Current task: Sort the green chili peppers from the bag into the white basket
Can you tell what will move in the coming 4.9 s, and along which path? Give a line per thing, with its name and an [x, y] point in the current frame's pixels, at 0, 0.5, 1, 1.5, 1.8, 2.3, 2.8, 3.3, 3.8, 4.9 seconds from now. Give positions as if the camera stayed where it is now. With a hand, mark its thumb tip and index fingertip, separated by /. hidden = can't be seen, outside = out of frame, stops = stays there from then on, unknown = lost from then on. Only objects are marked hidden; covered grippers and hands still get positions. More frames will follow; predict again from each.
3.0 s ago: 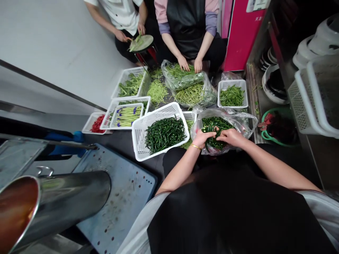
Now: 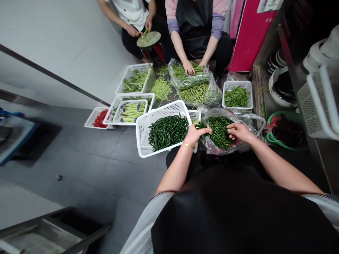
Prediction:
handful of green chilies: hidden hidden [219, 129] [217, 137] [212, 130] [218, 128] [212, 131] [215, 131] [216, 135] [226, 144]
left hand: [209, 129]/[206, 127] [168, 122]/[165, 121] [227, 128]/[224, 129] [221, 129]/[218, 134] [215, 124]/[212, 126] [226, 123]/[223, 128] [221, 124]/[216, 127] [224, 126]/[219, 130] [221, 127]/[219, 130] [230, 149]/[226, 149]
right hand: [226, 129]/[228, 130] [234, 136]/[233, 134] [228, 131]/[226, 130] [221, 144]/[225, 148] [229, 130]/[231, 129] [225, 137]/[226, 141] [225, 127]/[225, 127] [220, 137]/[222, 144] [221, 150]/[226, 153] [228, 140]/[229, 140]

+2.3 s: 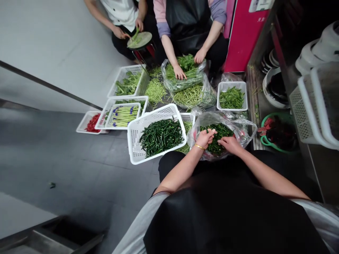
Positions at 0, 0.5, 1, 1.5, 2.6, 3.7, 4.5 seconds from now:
handful of green chilies: [209, 134] [204, 137] [206, 137] [207, 142] [218, 150] [214, 150] [204, 145]
left hand: [217, 129]/[215, 134] [212, 130]/[208, 133] [215, 132]/[211, 136] [212, 133]/[210, 136] [222, 156]/[218, 156] [222, 140]/[212, 144] [211, 138]/[206, 142]
right hand: [217, 142]/[219, 146] [217, 131]/[218, 132] [212, 143]/[214, 150] [212, 157]/[218, 161] [219, 148]/[220, 147] [212, 147]/[220, 151] [223, 129]/[224, 128]

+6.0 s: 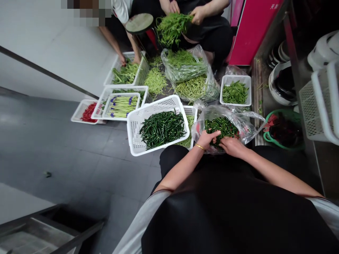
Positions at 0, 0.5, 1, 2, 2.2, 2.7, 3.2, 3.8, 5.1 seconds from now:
handful of green chilies: [213, 139] [200, 119] [212, 138] [213, 139] [211, 139] [214, 143] [211, 139] [212, 139] [209, 138]
left hand: [221, 131]/[218, 133] [208, 110]/[205, 115] [223, 132]/[219, 133] [221, 131]/[215, 136] [220, 128]/[215, 135] [224, 135]/[221, 137] [218, 131]/[217, 132] [219, 130]/[215, 132] [216, 130]/[215, 130]

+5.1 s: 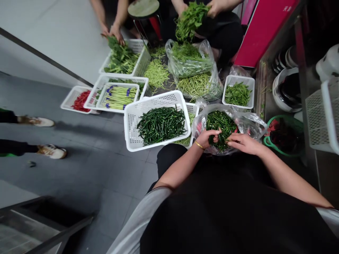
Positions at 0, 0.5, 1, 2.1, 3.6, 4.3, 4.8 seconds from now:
handful of green chilies: [212, 139] [210, 136] [214, 134] [213, 129] [208, 144] [211, 140] [205, 144]
left hand: [221, 131]/[219, 131] [215, 127]/[214, 130] [222, 128]/[217, 126] [222, 125]/[218, 122] [216, 135]/[212, 135] [221, 146]/[218, 140] [214, 136]/[211, 134]
right hand: [227, 141]/[228, 144] [220, 147]/[224, 147] [220, 130]/[225, 134] [223, 120]/[223, 120] [215, 132]/[217, 133] [218, 133]/[222, 142] [212, 121]/[216, 123]

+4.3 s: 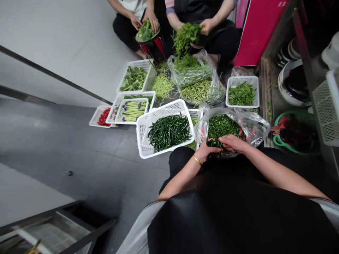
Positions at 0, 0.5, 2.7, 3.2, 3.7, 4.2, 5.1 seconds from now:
clear plastic bag of green chilies: [227, 131] [227, 131] [228, 132] [219, 127] [234, 134] [231, 129] [233, 133]
handful of green chilies: [213, 144] [207, 149] hidden hidden hidden hidden hidden
left hand: [222, 149]/[220, 144] [214, 141]/[213, 139] [209, 136]/[200, 129] [189, 121]/[191, 122] [222, 117]/[223, 118] unknown
right hand: [218, 137]/[224, 146] [214, 125]/[219, 127] [251, 132]/[257, 131] [258, 99]/[252, 98] [265, 128]/[265, 131] [272, 112]/[273, 113] [239, 124]/[239, 117]

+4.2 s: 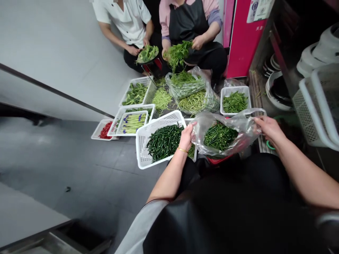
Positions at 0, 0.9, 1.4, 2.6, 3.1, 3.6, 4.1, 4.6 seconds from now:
handful of green chilies: hidden hidden hidden [211, 139] [213, 136] [220, 138] [220, 135] [209, 139]
right hand: [257, 117]/[258, 117] [232, 129]/[232, 122] [233, 138]/[236, 141] unknown

